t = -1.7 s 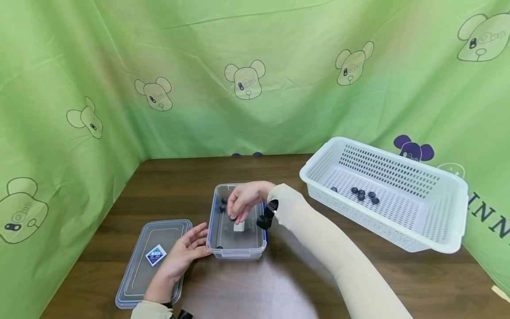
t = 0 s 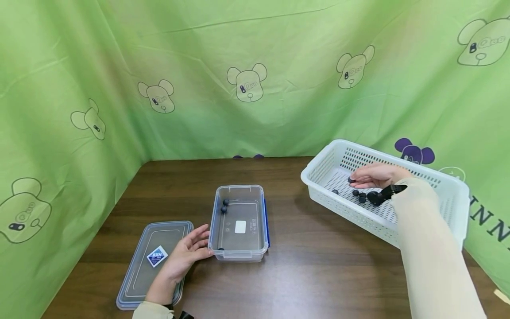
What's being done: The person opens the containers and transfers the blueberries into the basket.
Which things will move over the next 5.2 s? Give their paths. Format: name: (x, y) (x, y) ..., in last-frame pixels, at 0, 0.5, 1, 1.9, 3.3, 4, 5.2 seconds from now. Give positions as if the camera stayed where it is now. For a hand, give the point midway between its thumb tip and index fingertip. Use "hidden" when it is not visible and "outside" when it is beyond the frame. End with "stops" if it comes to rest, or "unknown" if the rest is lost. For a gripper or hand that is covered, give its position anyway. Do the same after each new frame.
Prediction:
blueberry: (351, 180) (358, 192) (352, 196) stops
right hand: (365, 178) (370, 191) (368, 194) (350, 167) (245, 222) (242, 248) (239, 239)

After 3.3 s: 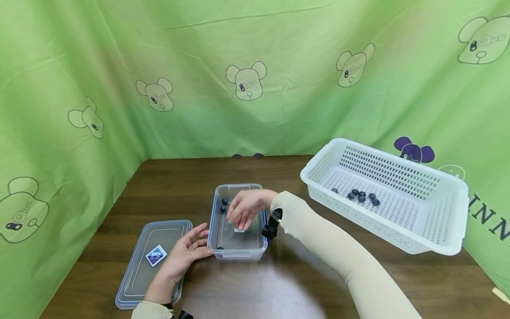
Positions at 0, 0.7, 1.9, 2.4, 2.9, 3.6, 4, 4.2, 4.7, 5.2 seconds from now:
blueberry: (220, 248) hidden (225, 240) (242, 209) (269, 177) (310, 160) (330, 161) (338, 164) (344, 182) (347, 189)
right hand: (244, 221) (241, 247) (238, 238) (256, 207) (282, 175) (324, 159) (346, 158) (353, 162) (358, 180) (358, 188)

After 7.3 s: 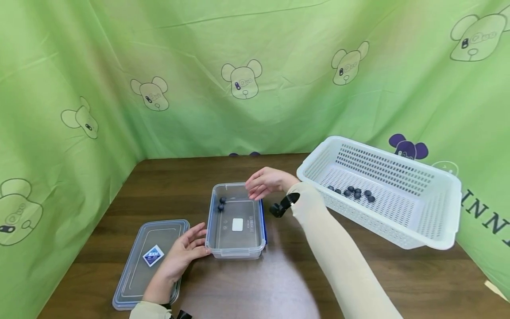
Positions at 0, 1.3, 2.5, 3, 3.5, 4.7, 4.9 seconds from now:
blueberry: (220, 208) (219, 210) (230, 189) (253, 173) (278, 167) (340, 174) (344, 179)
right hand: (261, 188) (232, 210) (242, 189) (264, 174) (291, 167) (352, 173) (355, 178)

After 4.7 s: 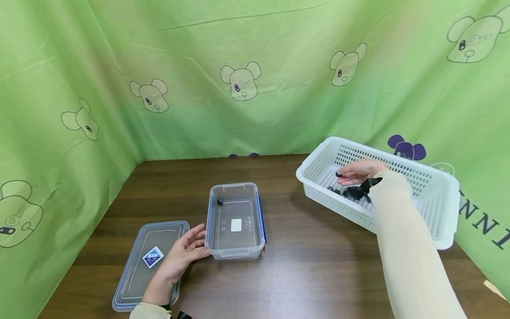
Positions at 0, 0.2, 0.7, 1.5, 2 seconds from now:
blueberry: (339, 175) (343, 179) (340, 188) (340, 188) hidden
right hand: (351, 174) (354, 179) (354, 183) (340, 158) (298, 163)

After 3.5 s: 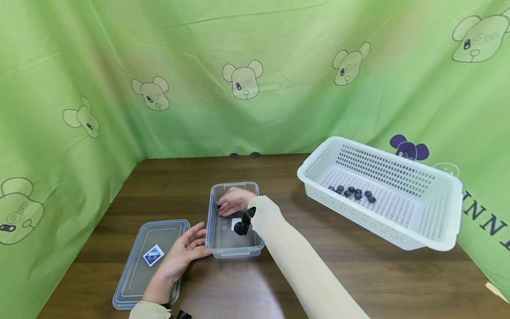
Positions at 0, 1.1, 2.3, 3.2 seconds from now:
blueberry: (219, 205) (223, 200) (281, 163) (342, 170)
right hand: (230, 207) (235, 200) (294, 162) (354, 169)

